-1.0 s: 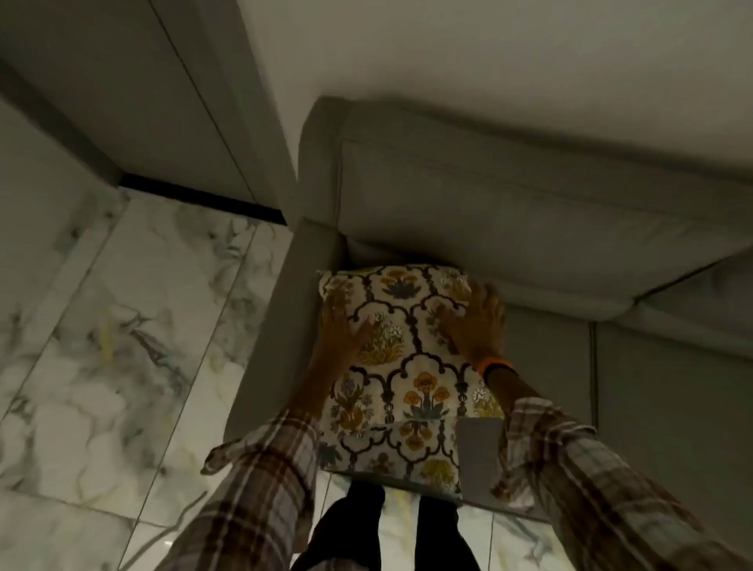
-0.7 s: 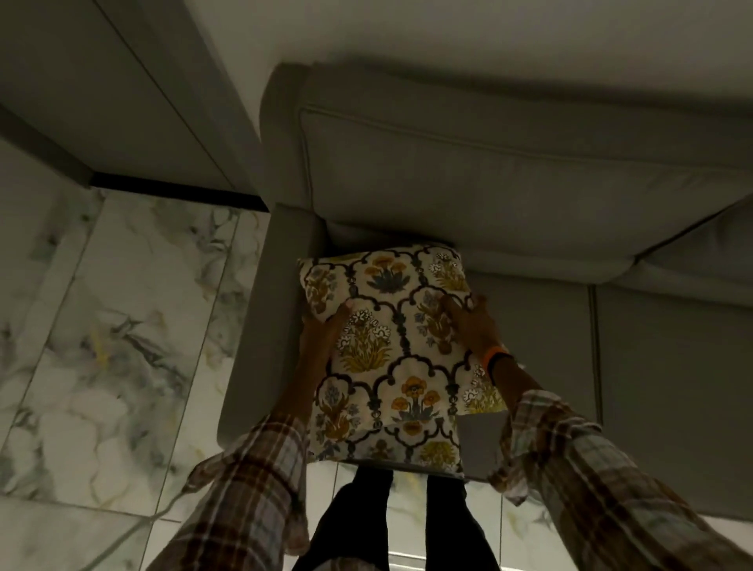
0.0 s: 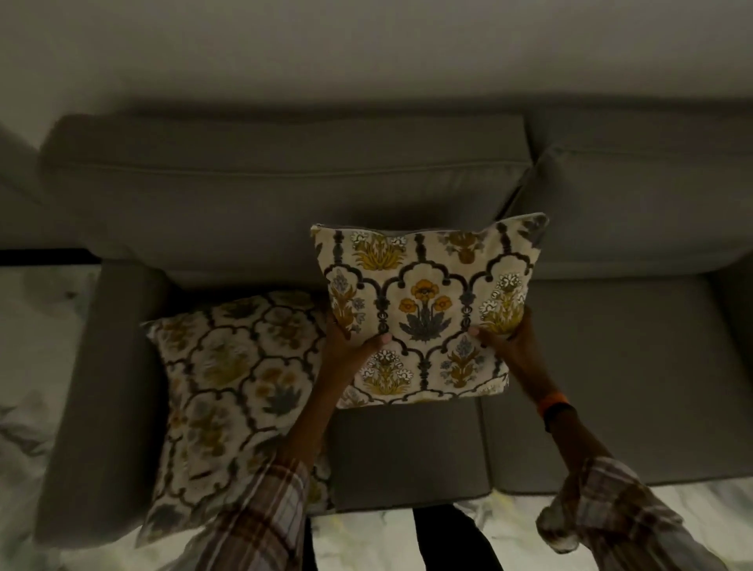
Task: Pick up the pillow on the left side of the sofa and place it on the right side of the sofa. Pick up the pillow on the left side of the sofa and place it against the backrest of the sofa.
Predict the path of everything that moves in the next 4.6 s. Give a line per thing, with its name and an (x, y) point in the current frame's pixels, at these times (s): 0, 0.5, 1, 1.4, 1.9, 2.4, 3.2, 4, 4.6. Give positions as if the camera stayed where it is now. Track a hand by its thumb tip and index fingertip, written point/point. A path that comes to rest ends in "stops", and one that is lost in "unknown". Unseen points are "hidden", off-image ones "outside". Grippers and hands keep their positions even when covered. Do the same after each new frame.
floral patterned pillow: (426, 313) (485, 283) stops
floral patterned pillow: (244, 374) (244, 374) (244, 374) (261, 366) (268, 374) (467, 368) (714, 283) (745, 287) hidden
left hand: (390, 341)/(347, 304) (473, 308)/(417, 283) (404, 338)/(375, 300) (222, 364)/(187, 350) (202, 381)/(173, 366) (437, 405)/(403, 364) (675, 316)/(675, 275) (600, 348)/(594, 309) (311, 409)/(295, 381)
right hand: (473, 330)/(502, 298) (513, 312)/(546, 285) (446, 355)/(485, 330) (299, 331)/(337, 324) (315, 362)/(337, 344) (519, 414)/(536, 365) (732, 319)/outside (637, 342)/(655, 345) (333, 399)/(360, 374)

